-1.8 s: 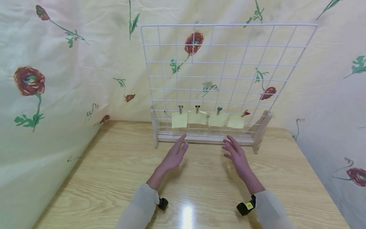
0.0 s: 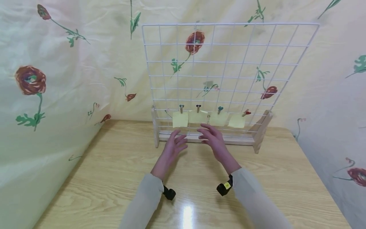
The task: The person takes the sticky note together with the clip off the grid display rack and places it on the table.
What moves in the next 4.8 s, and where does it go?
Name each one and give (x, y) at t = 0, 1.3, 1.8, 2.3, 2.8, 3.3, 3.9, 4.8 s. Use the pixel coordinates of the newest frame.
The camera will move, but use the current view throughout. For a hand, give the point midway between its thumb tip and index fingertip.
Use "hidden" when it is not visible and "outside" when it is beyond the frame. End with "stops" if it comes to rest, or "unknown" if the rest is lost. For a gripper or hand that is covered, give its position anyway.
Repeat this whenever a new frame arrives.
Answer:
right hand: (206, 127) (188, 106) (185, 105) (185, 107) (185, 107) (185, 105) (186, 104) (189, 103)

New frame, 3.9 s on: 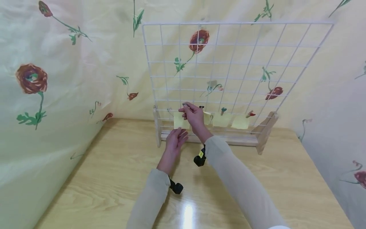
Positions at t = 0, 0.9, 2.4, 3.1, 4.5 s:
yellow sticky note: (181, 121) (179, 121) (174, 128) (171, 134) (168, 145)
wooden clip with gray heart: (185, 106) (188, 105) (209, 115) (220, 126) (239, 145)
left hand: (187, 128) (185, 129) (175, 137) (171, 143) (166, 150)
right hand: (189, 104) (192, 103) (216, 115) (226, 126) (245, 146)

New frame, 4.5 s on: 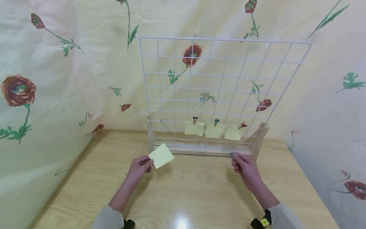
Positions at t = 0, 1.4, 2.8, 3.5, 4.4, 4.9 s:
yellow sticky note: (161, 156) (158, 170) (163, 172) (160, 172) stops
wooden clip with gray heart: (232, 155) (243, 171) hidden hidden hidden (245, 175)
left hand: (159, 162) (154, 171) (155, 170) (155, 170) (156, 168) (161, 166)
right hand: (238, 156) (249, 170) (249, 172) (250, 171) (249, 168) (249, 158)

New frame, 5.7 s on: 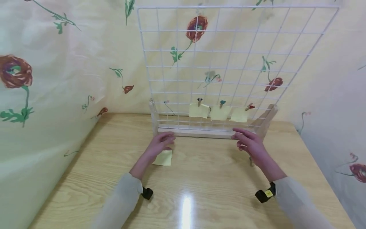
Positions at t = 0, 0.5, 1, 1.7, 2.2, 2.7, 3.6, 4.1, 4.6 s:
yellow sticky note: (198, 111) (198, 111) (198, 111) (198, 111) (198, 111) (196, 112) (198, 113) (198, 117) (196, 124)
wooden clip with black heart: (200, 102) (200, 102) (200, 102) (200, 102) (200, 102) (200, 102) (203, 101) (205, 102) (211, 111)
left hand: (179, 137) (192, 128) (195, 119) (196, 117) (198, 118) (198, 118) (198, 120) (196, 123) (194, 131)
right hand: (240, 132) (225, 120) (213, 107) (204, 100) (204, 101) (204, 102) (207, 100) (209, 102) (216, 111)

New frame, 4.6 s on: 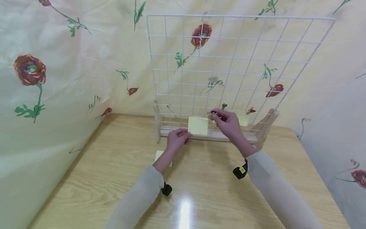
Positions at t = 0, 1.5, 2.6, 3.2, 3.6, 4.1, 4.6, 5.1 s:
yellow sticky note: (198, 126) (191, 153) (186, 157) (184, 159) (192, 161) stops
wooden clip with black heart: (213, 113) (237, 156) (240, 163) stops
left hand: (196, 132) (188, 159) (183, 164) (182, 166) (182, 166) (188, 161) (197, 153) (203, 142)
right hand: (218, 113) (243, 154) (246, 160) (246, 161) (247, 160) (246, 157) (243, 150) (236, 133)

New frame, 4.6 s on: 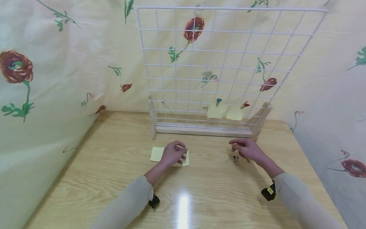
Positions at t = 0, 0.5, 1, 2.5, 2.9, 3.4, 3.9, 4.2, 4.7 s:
yellow sticky note: (216, 111) (216, 111) (216, 111) (216, 111) (216, 114) (217, 115) (217, 119) (217, 122) (214, 131)
wooden clip with teal heart: (218, 101) (218, 101) (218, 101) (218, 101) (218, 101) (219, 100) (221, 101) (224, 104) (228, 112)
left hand: (192, 149) (198, 138) (207, 128) (217, 115) (217, 116) (217, 117) (216, 122) (215, 126) (212, 135)
right hand: (237, 144) (230, 128) (229, 112) (224, 100) (224, 100) (224, 99) (226, 99) (229, 102) (234, 110)

